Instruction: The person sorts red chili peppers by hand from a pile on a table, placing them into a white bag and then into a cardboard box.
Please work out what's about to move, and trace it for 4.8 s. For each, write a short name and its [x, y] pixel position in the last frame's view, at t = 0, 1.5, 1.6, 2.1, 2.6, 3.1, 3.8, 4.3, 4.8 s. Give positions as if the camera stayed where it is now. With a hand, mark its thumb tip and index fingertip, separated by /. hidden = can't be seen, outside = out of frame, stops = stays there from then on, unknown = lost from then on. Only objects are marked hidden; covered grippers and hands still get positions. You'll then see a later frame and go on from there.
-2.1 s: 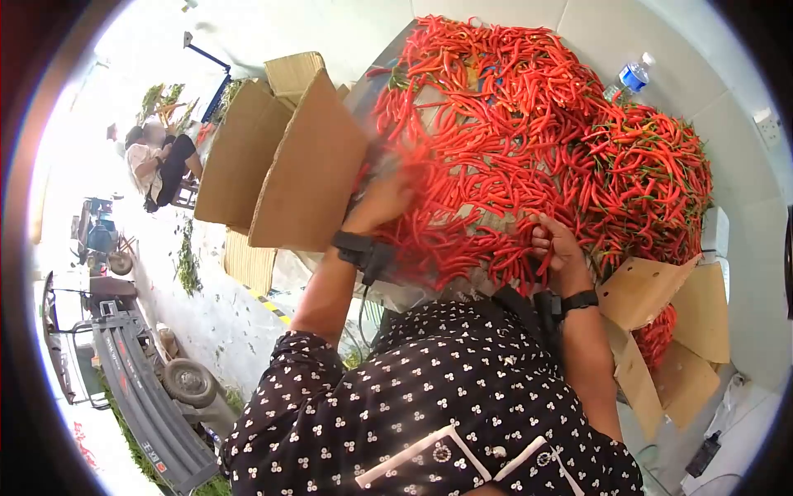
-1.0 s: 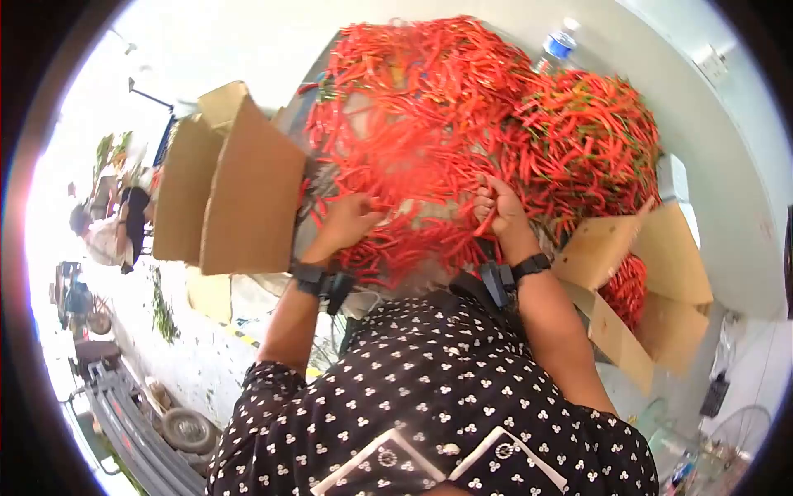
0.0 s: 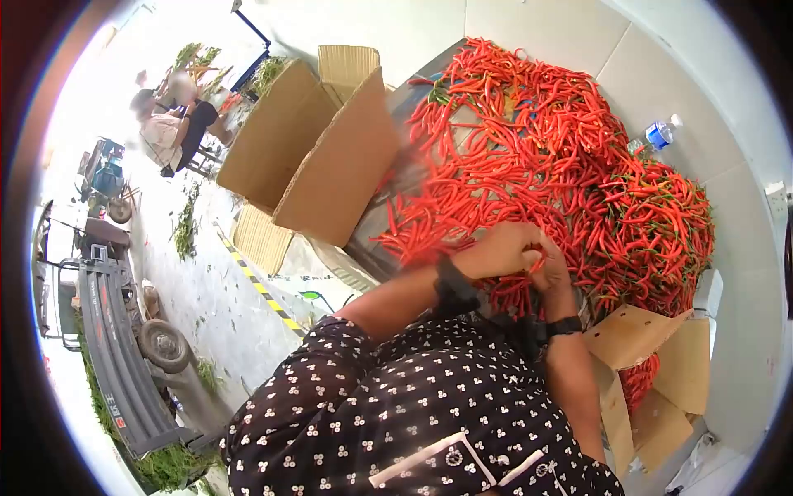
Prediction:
left hand: [536, 256]/[533, 243] [422, 195]/[416, 195] [426, 195]/[422, 195] [413, 192]/[414, 199] [428, 217]/[431, 197] [440, 221]/[430, 219] [441, 173]/[440, 180] [457, 181]/[448, 177] [469, 184]/[465, 185]
right hand: [544, 230]/[532, 228] [542, 246]/[534, 241] stops

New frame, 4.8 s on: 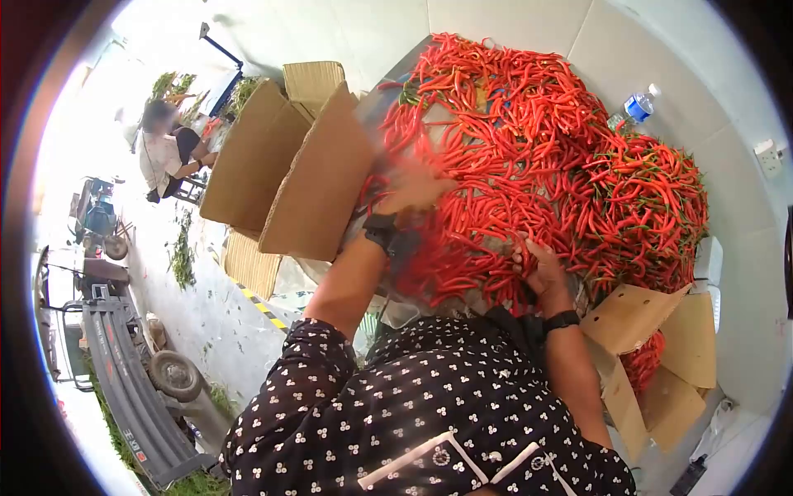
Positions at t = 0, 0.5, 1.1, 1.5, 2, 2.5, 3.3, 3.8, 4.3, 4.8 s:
bunch of red chili peppers: [527, 260] [527, 261] [527, 261] [527, 261] [527, 261] [528, 263] [527, 262] [528, 262] [532, 255] [535, 247]
left hand: [447, 182]/[444, 184] [423, 190]/[418, 186] [435, 194]/[430, 188] [468, 214]/[460, 207] [460, 212]/[459, 212] [462, 214]/[464, 214] [461, 215]/[456, 210] [523, 236]/[516, 229] [553, 240]/[558, 226] [535, 198]/[538, 192]
right hand: [529, 241]/[521, 234] [529, 242]/[522, 235] [530, 241]/[522, 234] [529, 242]/[522, 235] [528, 241]/[522, 235] [529, 243]/[522, 235] [530, 243]/[521, 236] [533, 241]/[522, 236] [562, 221]/[547, 216] [547, 222]/[532, 213]

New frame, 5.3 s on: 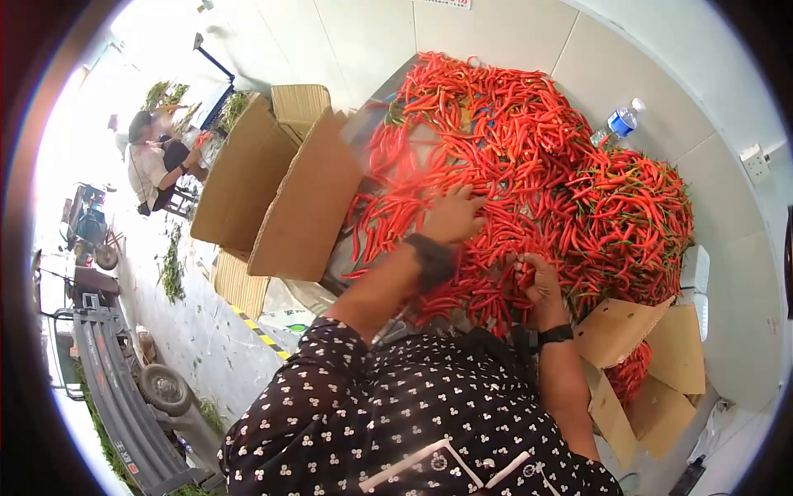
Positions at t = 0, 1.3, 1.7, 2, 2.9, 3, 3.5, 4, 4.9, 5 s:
left hand: [483, 218]/[484, 201] [520, 160]/[529, 143] [481, 202]/[496, 198] [411, 208]/[421, 206] [496, 222]/[494, 221] [489, 196]/[487, 197] [486, 190]/[486, 184] [501, 179]/[497, 175] [497, 210]/[495, 203] [501, 214]/[499, 204]

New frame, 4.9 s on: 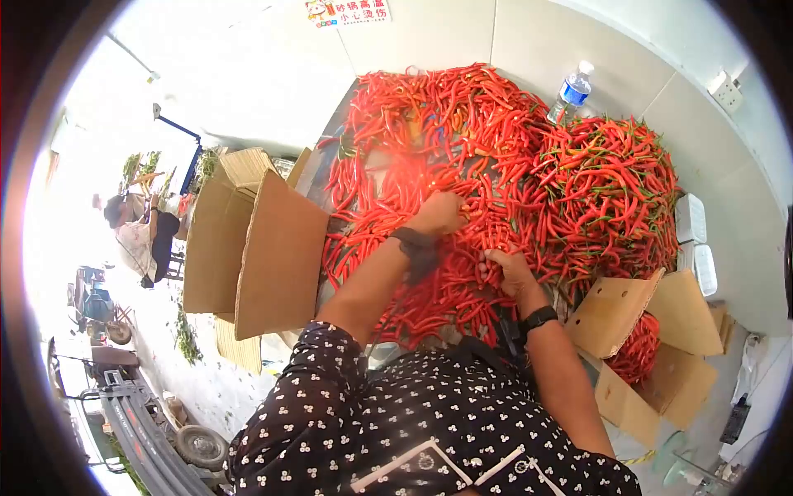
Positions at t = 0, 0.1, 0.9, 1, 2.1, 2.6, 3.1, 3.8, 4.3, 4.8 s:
bunch of red chili peppers: [493, 272] [494, 271] [494, 271] [493, 271] [493, 270] [494, 270] [492, 269] [494, 269] [494, 269] [473, 251]
left hand: [462, 218]/[459, 212] [468, 222]/[464, 211] [444, 197]/[442, 194] [446, 202]/[436, 196] [446, 207]/[444, 199] [461, 185]/[456, 181] [473, 184]/[486, 173] [470, 187]/[472, 178] [493, 201]/[487, 185] [449, 215]/[458, 213]
right hand: [488, 250]/[488, 252] [488, 252]/[487, 247] [489, 252]/[489, 245] [487, 253]/[487, 255] [489, 250]/[488, 253] [489, 251]/[490, 253] [488, 252]/[488, 255] [488, 251]/[486, 254] [489, 252]/[487, 251] [477, 233]/[465, 225]

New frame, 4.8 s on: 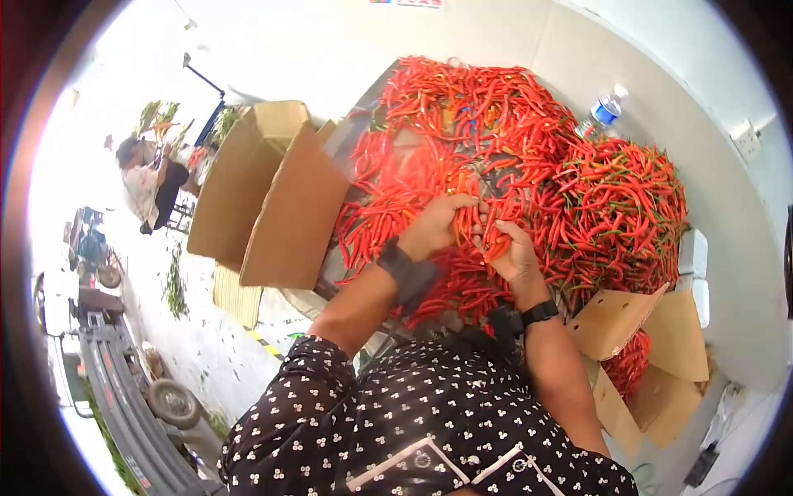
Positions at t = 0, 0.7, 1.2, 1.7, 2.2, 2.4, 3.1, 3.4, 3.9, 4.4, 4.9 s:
bunch of red chili peppers: [492, 238] [353, 295] [321, 325] [316, 337] hidden hidden hidden hidden hidden hidden hidden
left hand: [475, 199]/[483, 199] [334, 280]/[338, 273] [301, 317]/[307, 310] [296, 332]/[296, 326] [324, 319]/[305, 303] [370, 283]/[367, 268] [473, 239]/[471, 236] [476, 219]/[476, 218] [482, 215]/[482, 210] [498, 228]/[492, 221] [493, 204]/[491, 209]
right hand: [498, 222]/[488, 212] [358, 276]/[350, 270] [315, 320]/[307, 319] [296, 342]/[299, 325] [343, 315]/[341, 309] [413, 272]/[407, 268] [488, 231]/[480, 232] [501, 238]/[495, 241] [510, 240]/[502, 244] [520, 239]/[510, 246] [519, 236]/[509, 241]

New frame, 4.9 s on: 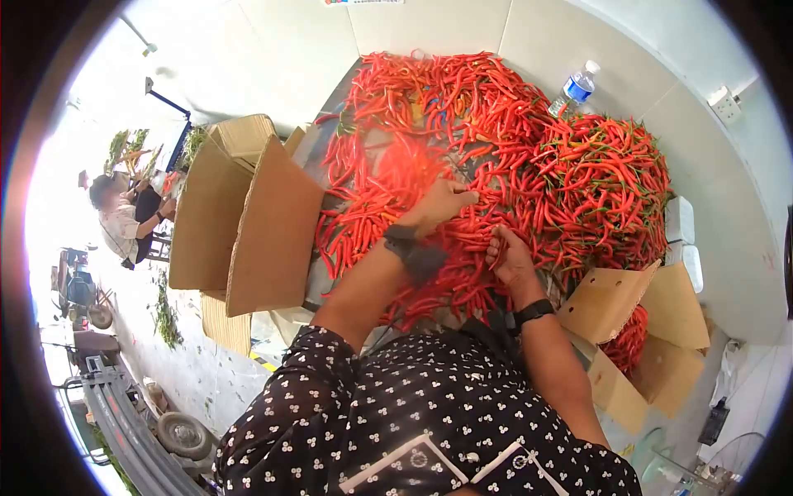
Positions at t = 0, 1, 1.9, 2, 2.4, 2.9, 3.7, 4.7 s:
bunch of red chili peppers: [499, 250] [488, 254] [486, 239] [493, 241] [483, 247] [489, 251] [486, 249] [497, 249]
left hand: [474, 196]/[472, 201] [405, 221]/[410, 210] [472, 248]/[472, 241] [483, 248]/[483, 244] [480, 236]/[477, 232] [419, 208]/[415, 196] [468, 224]/[468, 219] [413, 192]/[420, 182]
right hand: [503, 224]/[494, 231] [482, 230]/[471, 236] [503, 210]/[492, 209] [513, 212]/[504, 210] [485, 217]/[471, 213] [493, 224]/[478, 224] [495, 221]/[477, 226] [509, 221]/[491, 231]

